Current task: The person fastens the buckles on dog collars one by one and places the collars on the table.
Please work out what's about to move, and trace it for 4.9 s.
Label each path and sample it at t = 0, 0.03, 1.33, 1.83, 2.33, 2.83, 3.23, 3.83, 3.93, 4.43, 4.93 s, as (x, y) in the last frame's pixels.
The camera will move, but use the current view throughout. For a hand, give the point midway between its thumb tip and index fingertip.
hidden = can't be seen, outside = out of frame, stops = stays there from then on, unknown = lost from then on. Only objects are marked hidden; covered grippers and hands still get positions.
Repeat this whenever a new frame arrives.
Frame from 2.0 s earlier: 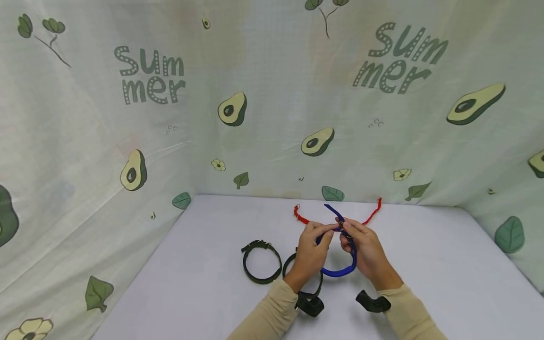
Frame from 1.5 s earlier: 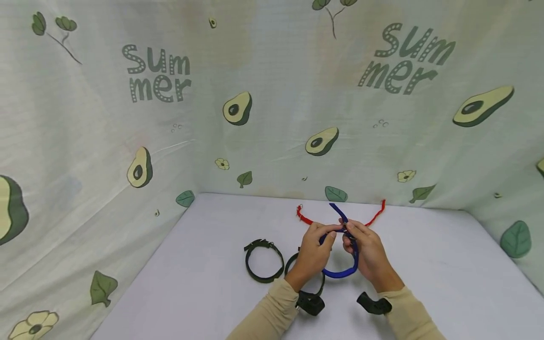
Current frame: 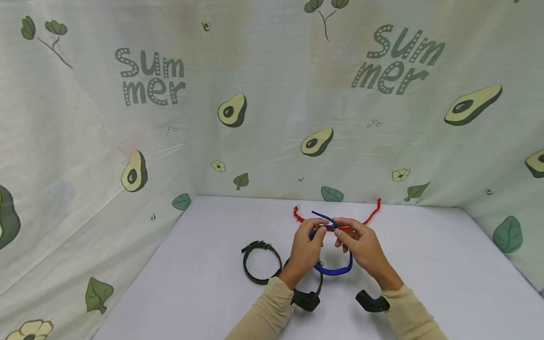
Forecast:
blue dog collar: (335, 271) (335, 271) (330, 277) (325, 276) (326, 273) (327, 272) (327, 274) (328, 279) (328, 279) (329, 273) (343, 278)
left hand: (330, 227) (330, 227) (332, 229) (329, 228) (329, 227) (332, 228) (333, 230) (334, 232) (333, 232) (321, 227) (331, 246)
right hand: (337, 229) (337, 229) (343, 225) (340, 223) (343, 225) (346, 229) (345, 231) (344, 236) (342, 237) (341, 240) (356, 242)

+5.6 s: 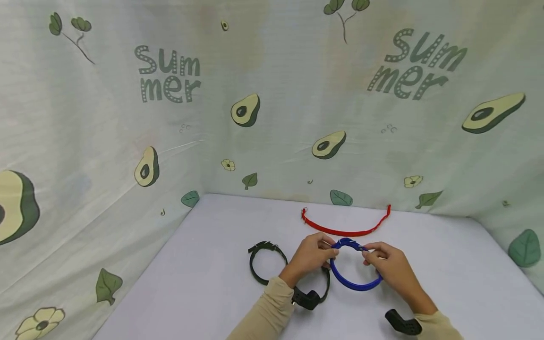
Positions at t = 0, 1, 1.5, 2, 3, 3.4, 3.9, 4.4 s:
left hand: (341, 253) (343, 256) (344, 261) (344, 263) (333, 241) (325, 231) stops
right hand: (366, 253) (374, 266) (374, 267) (375, 269) (393, 241) (391, 229) (388, 224) (389, 233)

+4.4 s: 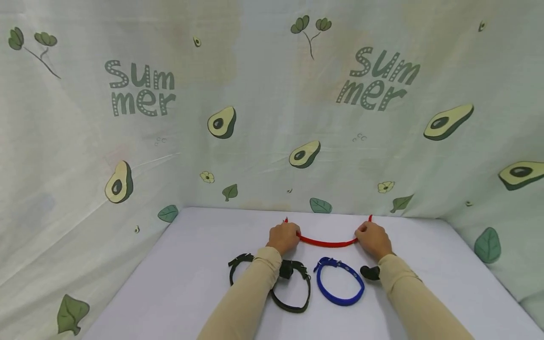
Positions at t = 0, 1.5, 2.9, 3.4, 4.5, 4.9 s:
red dog collar: (329, 245) (325, 263) (323, 290) (322, 296) stops
left hand: (301, 240) (296, 237) (293, 232) (300, 235) (311, 233) (312, 236)
right hand: (364, 236) (362, 235) (342, 241) (333, 241) (326, 246) (325, 247)

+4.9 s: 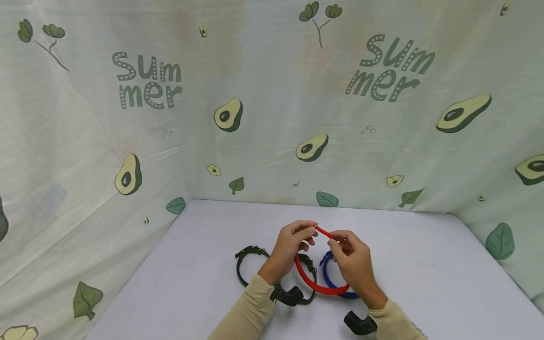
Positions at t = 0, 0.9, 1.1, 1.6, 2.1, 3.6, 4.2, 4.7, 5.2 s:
red dog collar: (326, 291) (331, 290) (330, 285) (329, 284) (328, 286) (326, 281) stops
left hand: (319, 231) (327, 231) (324, 227) (322, 226) (334, 243) (335, 239) stops
right hand: (332, 241) (329, 239) (331, 240) (334, 244) (338, 241) (347, 229) (346, 236) stops

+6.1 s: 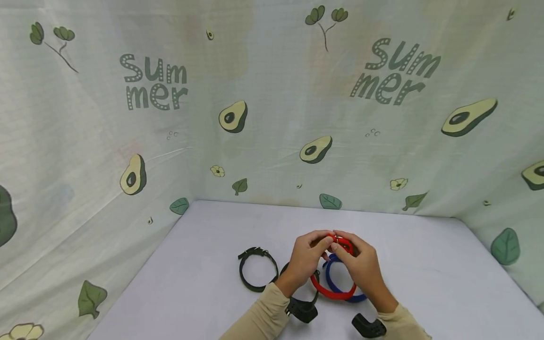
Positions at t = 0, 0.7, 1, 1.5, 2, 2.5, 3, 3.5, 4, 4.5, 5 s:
left hand: (337, 239) (331, 235) (328, 233) (324, 230) (325, 230) (338, 245) (338, 245) (339, 246) (340, 246) (337, 243) (334, 243)

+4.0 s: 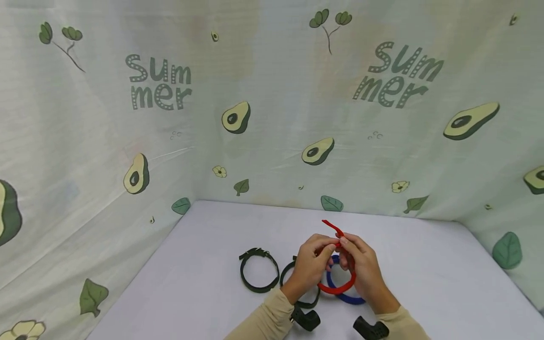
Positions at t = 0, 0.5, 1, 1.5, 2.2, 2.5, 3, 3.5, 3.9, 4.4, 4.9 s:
red dog collar: (336, 291) (336, 291) (334, 292) (331, 290) (332, 282) (332, 281) (332, 284) (333, 285) (335, 288) (352, 302) (363, 302)
left hand: (342, 247) (339, 244) (336, 244) (331, 242) (333, 241) (336, 243) (338, 244) (339, 244) (341, 241) (356, 250) (363, 257)
right hand: (343, 240) (341, 241) (341, 243) (341, 246) (346, 241) (348, 237) (349, 241) (351, 243) (347, 244) (359, 252) (375, 255)

